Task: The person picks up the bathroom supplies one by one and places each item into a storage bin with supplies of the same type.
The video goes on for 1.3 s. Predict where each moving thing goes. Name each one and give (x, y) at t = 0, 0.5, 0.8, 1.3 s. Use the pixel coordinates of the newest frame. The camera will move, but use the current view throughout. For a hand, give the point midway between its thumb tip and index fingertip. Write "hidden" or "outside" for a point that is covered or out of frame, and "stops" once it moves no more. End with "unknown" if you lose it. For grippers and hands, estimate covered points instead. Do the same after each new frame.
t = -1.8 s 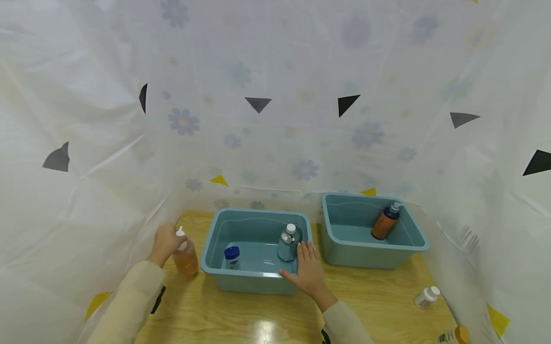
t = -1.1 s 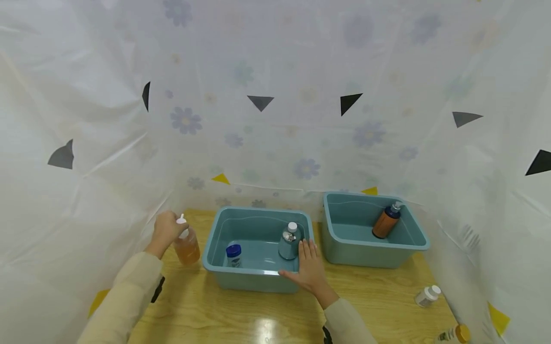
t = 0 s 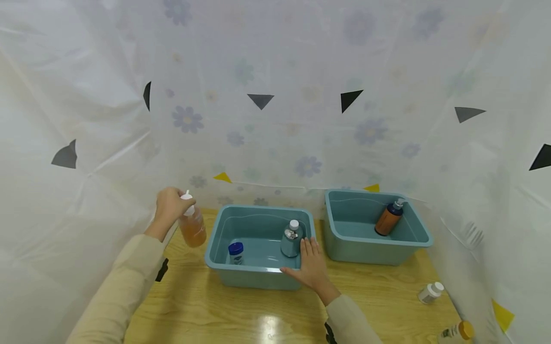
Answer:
clear pump bottle of orange liquid: (192, 224) (198, 217) (204, 213) (219, 214)
left hand: (190, 204) (197, 196) (201, 193) (221, 192)

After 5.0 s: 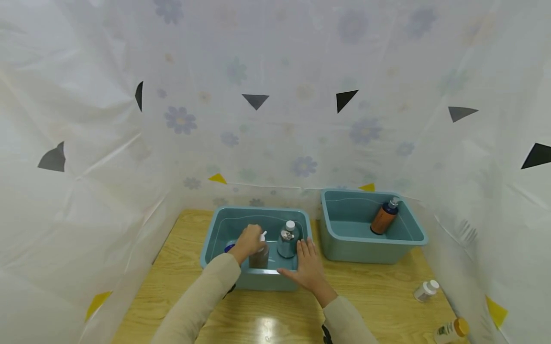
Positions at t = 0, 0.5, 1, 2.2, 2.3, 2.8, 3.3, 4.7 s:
left hand: (266, 242) (263, 238) (268, 233) (284, 250) (286, 252) (290, 256) unknown
right hand: (291, 255) (290, 255) (290, 256) (293, 255) (293, 255) (293, 253) (317, 262) (373, 259)

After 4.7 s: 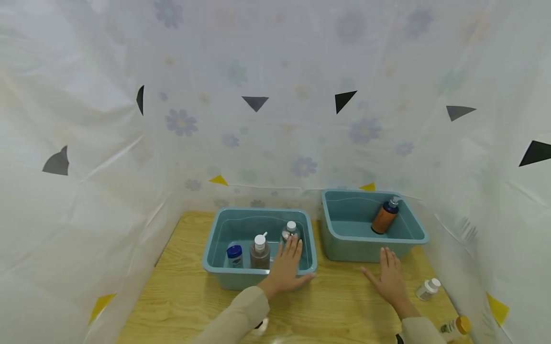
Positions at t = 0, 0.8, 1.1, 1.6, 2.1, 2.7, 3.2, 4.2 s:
right hand: (375, 258) (386, 254) (388, 252) (380, 249) (378, 246) (376, 247) (376, 251) (392, 251)

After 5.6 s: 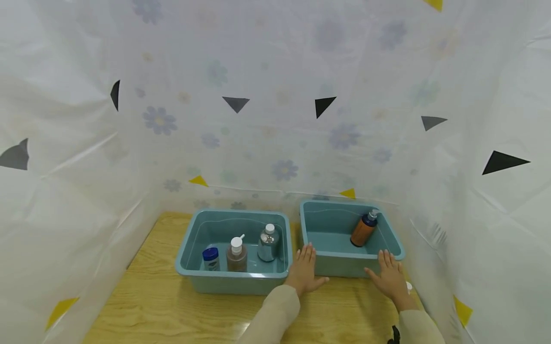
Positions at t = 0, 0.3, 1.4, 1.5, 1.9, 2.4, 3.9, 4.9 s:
teal plastic storage bin: (350, 239) (349, 240) (350, 246) (350, 246) (350, 247) (350, 250) (350, 257) (346, 258)
right hand: (376, 262) (376, 263) (377, 269) (377, 269) (378, 270) (378, 274) (379, 283) (374, 285)

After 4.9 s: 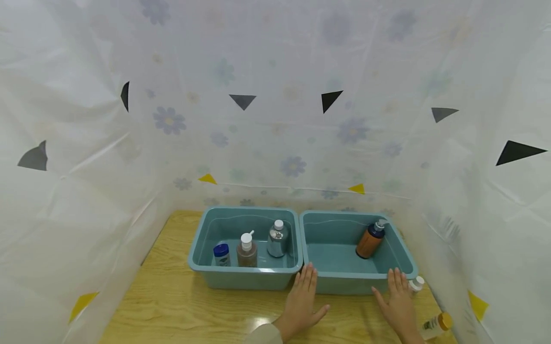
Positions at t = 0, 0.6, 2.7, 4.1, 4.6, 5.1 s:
small white bottle: (416, 286) (416, 286) (407, 290) hidden hidden (405, 295)
left hand: (325, 287) (326, 267) (324, 257) (324, 257) unknown
right hand: (385, 280) (395, 274) (416, 282) unknown

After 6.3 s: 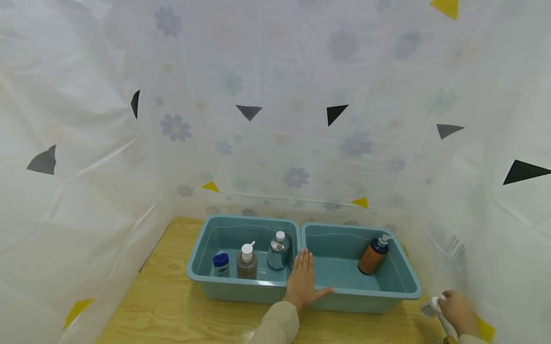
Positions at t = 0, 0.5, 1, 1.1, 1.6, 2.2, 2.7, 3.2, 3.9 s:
small white bottle: (432, 308) (436, 302) (440, 295) (440, 293) (444, 281) (437, 269) (421, 258) (404, 262) (389, 277)

